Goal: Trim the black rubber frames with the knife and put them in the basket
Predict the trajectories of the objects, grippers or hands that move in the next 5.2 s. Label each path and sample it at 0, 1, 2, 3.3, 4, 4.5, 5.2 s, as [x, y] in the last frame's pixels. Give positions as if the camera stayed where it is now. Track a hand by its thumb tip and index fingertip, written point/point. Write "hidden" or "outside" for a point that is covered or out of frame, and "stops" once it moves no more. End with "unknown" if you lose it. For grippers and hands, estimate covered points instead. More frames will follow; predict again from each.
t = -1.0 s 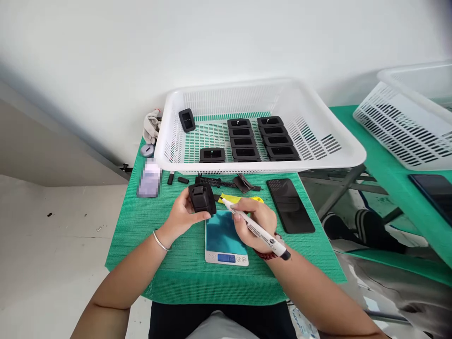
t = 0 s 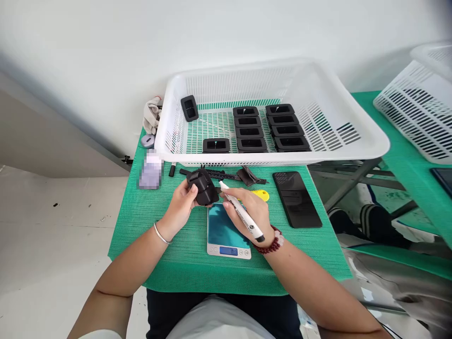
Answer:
black rubber frame: [203, 187] [200, 185] [244, 141] [210, 127] [210, 124] [209, 123] [211, 130]
white marker pen: [242, 212] [251, 225] [258, 228] stops
left hand: [197, 186]/[202, 180] [195, 185]/[196, 179] [226, 179]/[252, 137] [194, 145]/[197, 147] [201, 136]/[196, 143] [205, 133]/[197, 141] [196, 105]/[191, 107]
right hand: [226, 201]/[224, 194] [233, 206]/[232, 205] [270, 161]/[230, 162] [216, 141]/[212, 127] [215, 136]/[215, 129] stops

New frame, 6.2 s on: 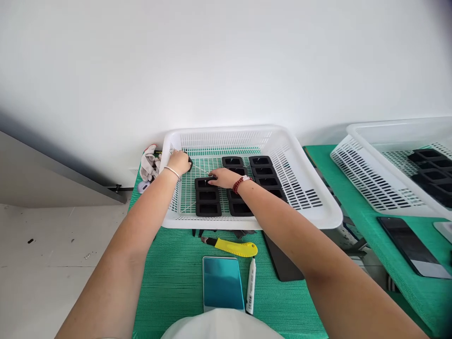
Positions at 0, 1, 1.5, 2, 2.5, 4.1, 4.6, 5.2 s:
black rubber frame: [188, 162] [222, 277] stops
left hand: [190, 163]/[188, 162] [216, 287]/[215, 268] outside outside outside unknown
right hand: [208, 182]/[208, 176] [233, 276]/[227, 266] [252, 328]/[246, 320] outside outside unknown

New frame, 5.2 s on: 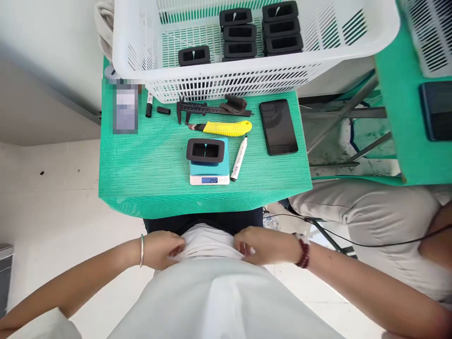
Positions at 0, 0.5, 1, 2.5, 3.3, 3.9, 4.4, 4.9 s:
black rubber frame: [206, 151] [206, 151] [206, 151] [183, 125] [164, 122] [176, 129] [179, 132] [180, 133]
left hand: [176, 261]/[178, 258] [181, 225]/[179, 224] [191, 185]/[181, 189] [174, 128]/[172, 107] [160, 104]/[157, 109] [169, 108]/[170, 115] [173, 113]/[174, 119] [174, 114]/[177, 119]
right hand: [246, 257]/[246, 258] [227, 225]/[230, 226] [234, 189]/[237, 195] [220, 124]/[217, 123] [220, 123]/[219, 117] [210, 131]/[217, 127] [215, 125]/[221, 121] [212, 129]/[219, 123]

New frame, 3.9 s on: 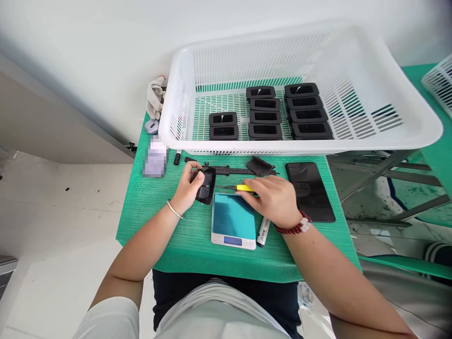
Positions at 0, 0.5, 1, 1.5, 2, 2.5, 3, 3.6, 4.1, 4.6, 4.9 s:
black rubber frame: [204, 185] [207, 188] [208, 191] [206, 189] [205, 189] [205, 188] [207, 189] [199, 178] stops
yellow utility knife: [246, 188] [253, 182] [252, 187] [240, 199] [242, 195] [247, 185] [253, 180] [241, 194] stops
left hand: [202, 171]/[199, 170] [205, 176]/[202, 174] [207, 177]/[206, 175] [205, 174]/[204, 173] [204, 172]/[202, 173] [204, 170]/[201, 172] [205, 172]/[203, 173] [192, 164]/[191, 168] [191, 165]/[188, 168] [188, 165]/[185, 168] [187, 165]/[186, 166]
right hand: [238, 191]/[245, 186] [243, 186]/[250, 182] [240, 190]/[248, 185] [233, 200]/[238, 193] [234, 198]/[240, 191] [238, 189]/[244, 186] [243, 184]/[249, 180] [232, 197]/[240, 193] stops

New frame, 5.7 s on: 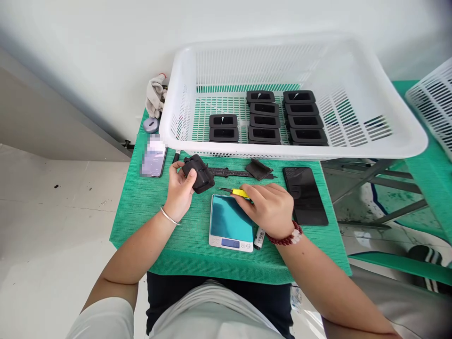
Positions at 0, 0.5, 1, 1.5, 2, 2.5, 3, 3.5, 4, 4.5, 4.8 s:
black rubber frame: [198, 174] [198, 173] [197, 173] [196, 174] [197, 174] [198, 174] [199, 174] [199, 177] [204, 183] stops
left hand: [195, 169]/[184, 167] [193, 167]/[183, 166] [192, 166]/[182, 165] [192, 166]/[183, 165] [193, 167]/[184, 165] [193, 166]/[184, 165] [194, 167]/[187, 163] [195, 167]/[190, 162] [198, 170]/[203, 166] stops

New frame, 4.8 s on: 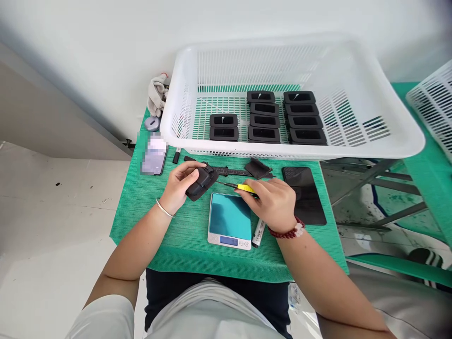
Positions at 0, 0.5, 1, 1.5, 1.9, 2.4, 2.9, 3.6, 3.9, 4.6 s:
black rubber frame: [201, 183] [201, 187] [199, 178] [205, 179] [201, 181] [200, 181] [200, 182] [198, 179] [199, 183] [200, 193]
yellow utility knife: [246, 188] [255, 184] [258, 183] [256, 186] [252, 186] [247, 191] [250, 190] [248, 187] [252, 191] [256, 191]
left hand: [199, 171]/[203, 167] [200, 180]/[206, 172] [194, 172]/[197, 162] [204, 178]/[201, 168] [199, 172]/[199, 168] [199, 172]/[197, 171] [198, 172]/[198, 172] [197, 170]/[196, 170] [196, 173]/[197, 172] [199, 186]/[201, 181]

